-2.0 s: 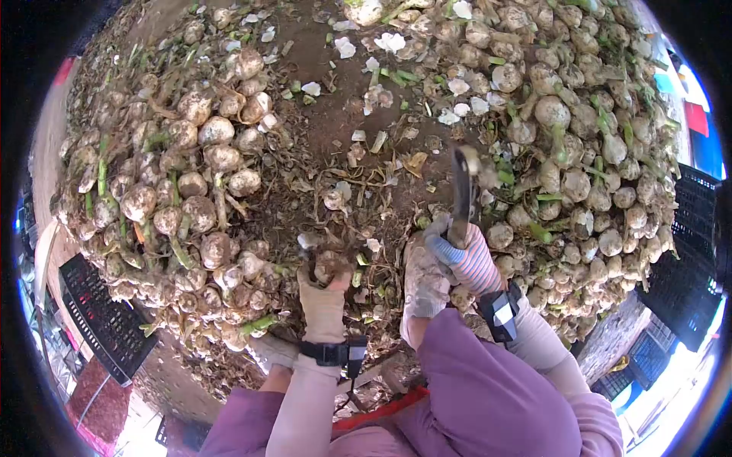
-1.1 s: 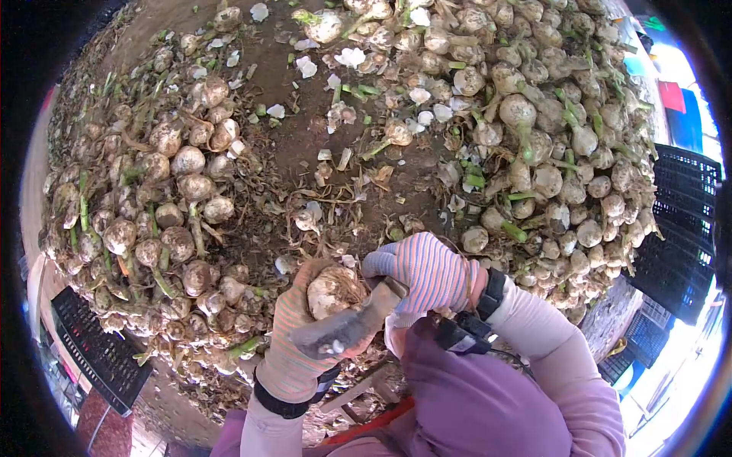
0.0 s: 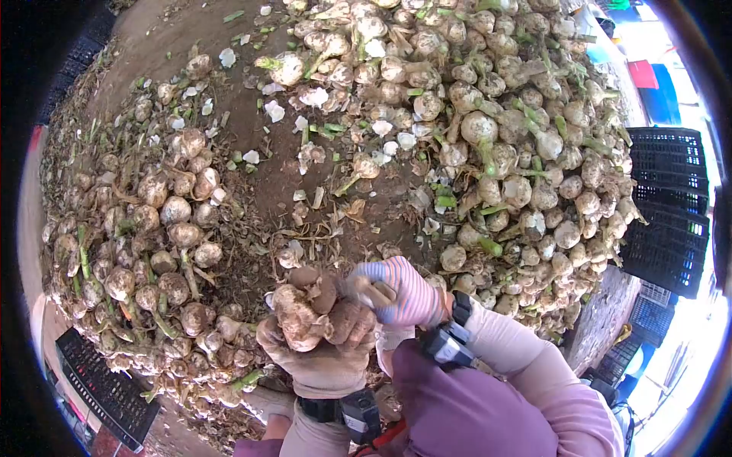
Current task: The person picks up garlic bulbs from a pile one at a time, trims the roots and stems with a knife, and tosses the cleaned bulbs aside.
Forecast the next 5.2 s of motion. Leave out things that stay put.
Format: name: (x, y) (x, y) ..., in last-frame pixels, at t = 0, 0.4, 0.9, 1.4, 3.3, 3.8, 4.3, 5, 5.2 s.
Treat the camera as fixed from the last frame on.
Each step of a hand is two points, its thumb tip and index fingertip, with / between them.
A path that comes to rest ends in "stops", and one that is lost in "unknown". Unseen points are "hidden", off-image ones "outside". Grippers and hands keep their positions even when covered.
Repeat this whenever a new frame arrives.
curved knife with wooden handle: (368, 290) (381, 263) (394, 234) (375, 254) (398, 216) (398, 227) (314, 325) (375, 254) (387, 290)
dirty garlic bulb: (297, 318) (413, 251) hidden hidden hidden hidden hidden hidden hidden
dirty garlic bulb: (207, 255) (207, 255) (207, 255) (255, 236) (451, 256) hidden hidden hidden hidden
garlic bulb with dry stem: hidden hidden hidden (208, 235) (208, 235) (218, 230) (298, 293) (309, 316) (287, 310)
left hand: (253, 321)/(300, 272) (421, 332)/(423, 250) (251, 259)/(216, 238) (267, 248)/(237, 214) (412, 296)/(382, 246) (237, 220)/(205, 238) (311, 317)/(296, 274) (324, 332)/(304, 276) (257, 323)/(299, 287)
right hand: (356, 300)/(354, 293) (371, 291)/(364, 278) (375, 281)/(374, 281) (363, 281)/(365, 278) (381, 278)/(379, 277) (373, 267)/(373, 269) (357, 307)/(353, 289) (382, 280)/(382, 264) (367, 304)/(368, 295)

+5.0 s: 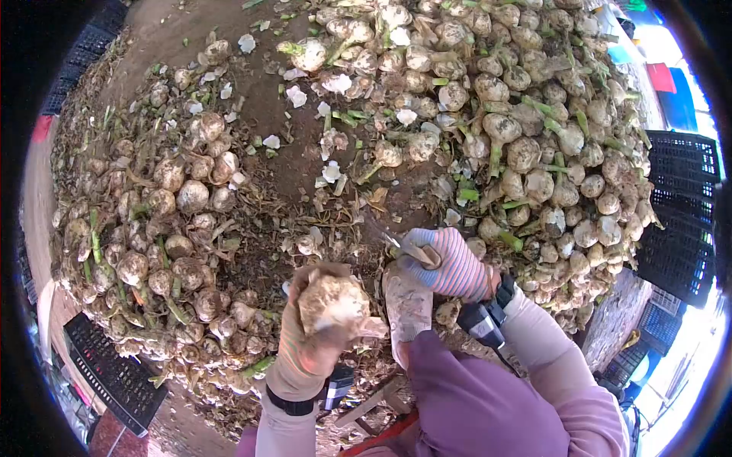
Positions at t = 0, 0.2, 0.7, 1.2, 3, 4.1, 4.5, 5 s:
curved knife with wooden handle: (398, 243) (409, 281) (451, 208) (432, 214) (377, 331) (411, 226) (406, 232) (345, 306)
garlic bulb with dry stem: (333, 304) (313, 297) hidden hidden hidden hidden hidden hidden
dirty garlic bulb: hidden hidden hidden (191, 378) (354, 321) (559, 275) hidden hidden
brownish garlic bulb: hidden hidden hidden hidden (241, 270) (241, 270) (237, 265) (312, 282)
left hand: (347, 321)/(328, 263) (279, 311)/(325, 274) (395, 250)/(374, 213) (187, 387)/(183, 371) (374, 340)/(357, 306) (351, 287)/(358, 250) (263, 291)/(239, 256) (338, 312)/(316, 268)
right hand: (404, 270)/(405, 254) (389, 294)/(390, 285) (418, 261)/(410, 254) (408, 266)/(408, 260) (385, 295)/(374, 278) (406, 267)/(400, 271) (394, 273)/(396, 274) (377, 300)/(375, 281)

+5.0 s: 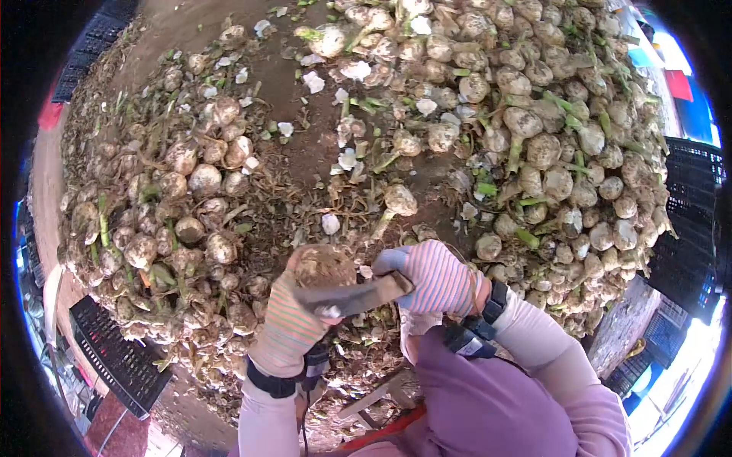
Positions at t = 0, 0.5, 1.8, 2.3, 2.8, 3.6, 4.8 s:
curved knife with wooden handle: (357, 297) (359, 329) (430, 200) (453, 192) (357, 281) (332, 328) (393, 267)
brownish garlic bulb: (324, 271) (346, 293) (449, 285) hidden hidden hidden hidden
garlic bulb with green stem: (275, 286) (275, 286) (275, 286) (283, 286) (303, 290) (326, 297) (322, 311)
left hand: (349, 302)/(329, 256) (372, 321)/(344, 271) (460, 316)/(465, 246) (297, 298)/(272, 270) (331, 303)/(300, 250) (360, 308)/(324, 268) (272, 289)/(319, 277)
right hand: (389, 292)/(389, 272) (401, 307)/(389, 280) (409, 272)/(408, 268) (429, 228)/(429, 223) (399, 282)/(393, 262) (384, 298)/(382, 281) (389, 282)/(383, 271)

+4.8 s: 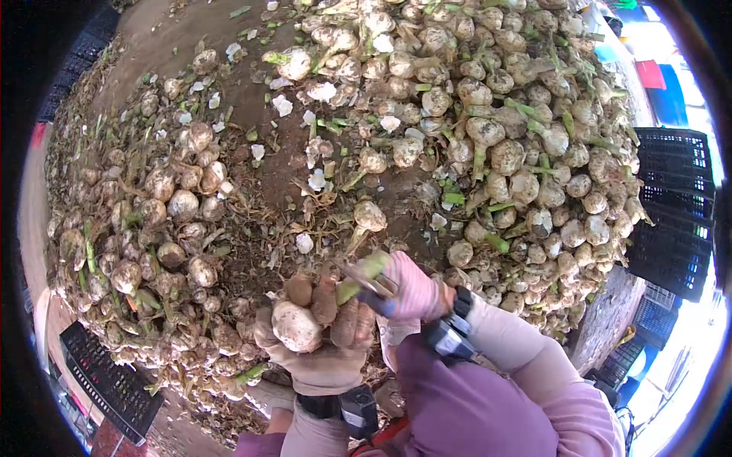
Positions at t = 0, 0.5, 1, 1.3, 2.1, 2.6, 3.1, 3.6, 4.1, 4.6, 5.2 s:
curved knife with wooden handle: (364, 281) (464, 206) (372, 186) (393, 203) (498, 296) (575, 432) hidden hidden hidden hidden hidden
garlic bulb with pale stem: (369, 216) (363, 220) (423, 188) hidden hidden hidden hidden hidden hidden hidden hidden
left hand: (250, 308)/(291, 294) (394, 252)/(367, 205) (308, 258)/(297, 238) (183, 412)/(171, 385) unknown
right hand: (361, 296)/(355, 286) (421, 246)/(422, 244) (398, 229)/(396, 208) (339, 168)/(344, 152) (502, 346)/(512, 304) (554, 433)/(567, 424) unknown

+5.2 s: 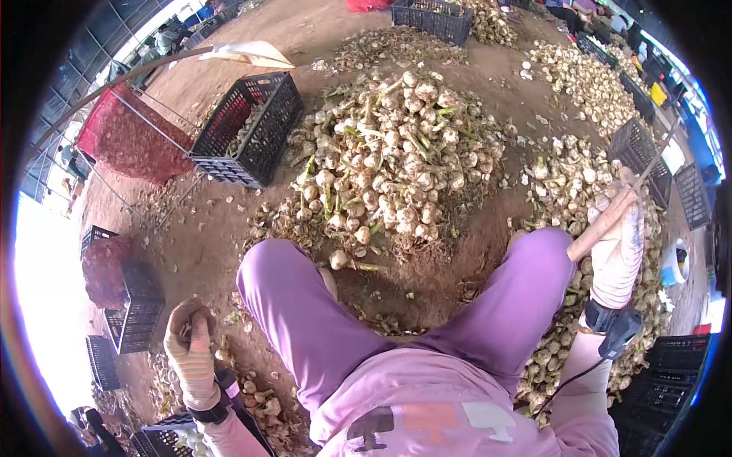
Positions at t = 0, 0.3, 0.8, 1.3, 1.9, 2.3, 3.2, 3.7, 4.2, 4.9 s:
curved knife with wooden handle: (631, 191) (624, 186) (624, 194) (565, 191) (513, 190) (488, 190) (487, 228) (501, 212) (505, 200) (565, 220)
garlic bulb with green stem: (339, 259) (339, 259) (339, 259) (339, 259) (345, 220) (458, 185) (484, 209) (493, 197) (486, 173) hidden
left hand: (198, 317)/(193, 301) (205, 319)/(200, 303) (299, 229)/(307, 206) (353, 264)/(354, 269) (347, 220)/(348, 216) (474, 193)/(462, 172) (496, 195)/(492, 202) (503, 184)/(500, 187) (490, 170)/(495, 171) (244, 107)/(241, 111)
right hand: (634, 207)/(624, 175) (629, 201)/(614, 166) (645, 189)/(621, 159) (595, 203)/(593, 199) (524, 196)/(523, 189) (503, 195)/(502, 188) (494, 220)/(492, 212) (508, 218)/(508, 217) (499, 212)/(499, 213) (547, 231)/(548, 234)

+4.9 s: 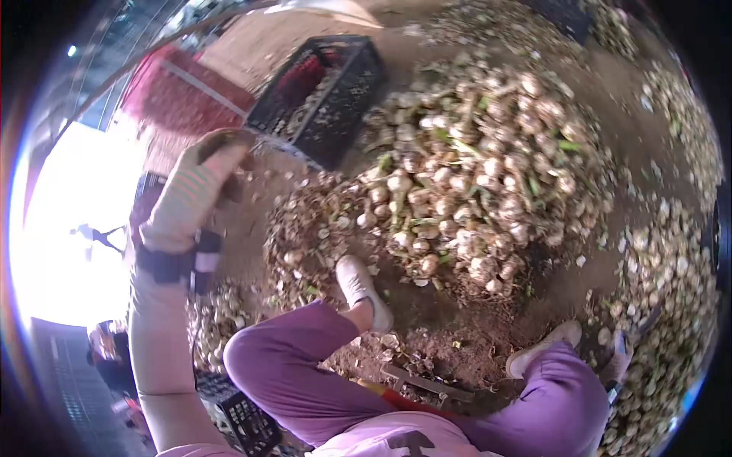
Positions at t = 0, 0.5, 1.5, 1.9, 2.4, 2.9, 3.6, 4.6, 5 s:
curved knife with wooden handle: (640, 331) hidden hidden (607, 302) (578, 317) (610, 313) (615, 321) (600, 314) (587, 304)
large garlic bulb: (293, 257) (286, 259) (416, 191) (632, 274) (605, 291) (616, 296) (652, 338) hidden hidden
dirty garlic bulb: hidden hidden hidden hidden hidden hidden hidden (544, 252) (582, 287)
left hand: (245, 144)/(252, 138) (292, 257)/(291, 259) (440, 279)/(451, 152) (630, 277)/(624, 283) (594, 269)/(605, 287) (595, 336)/(609, 303) (643, 347)/(652, 339) (534, 268)/(548, 251) (577, 285)/(579, 276)
right hand: (619, 334)/(617, 337) (680, 341)/(684, 329) (651, 328)/(652, 333) (620, 317)/(626, 302) (593, 312)/(596, 300) (604, 323)/(605, 322) (595, 321)/(591, 322) (591, 317)/(590, 318) (592, 320)/(596, 314)

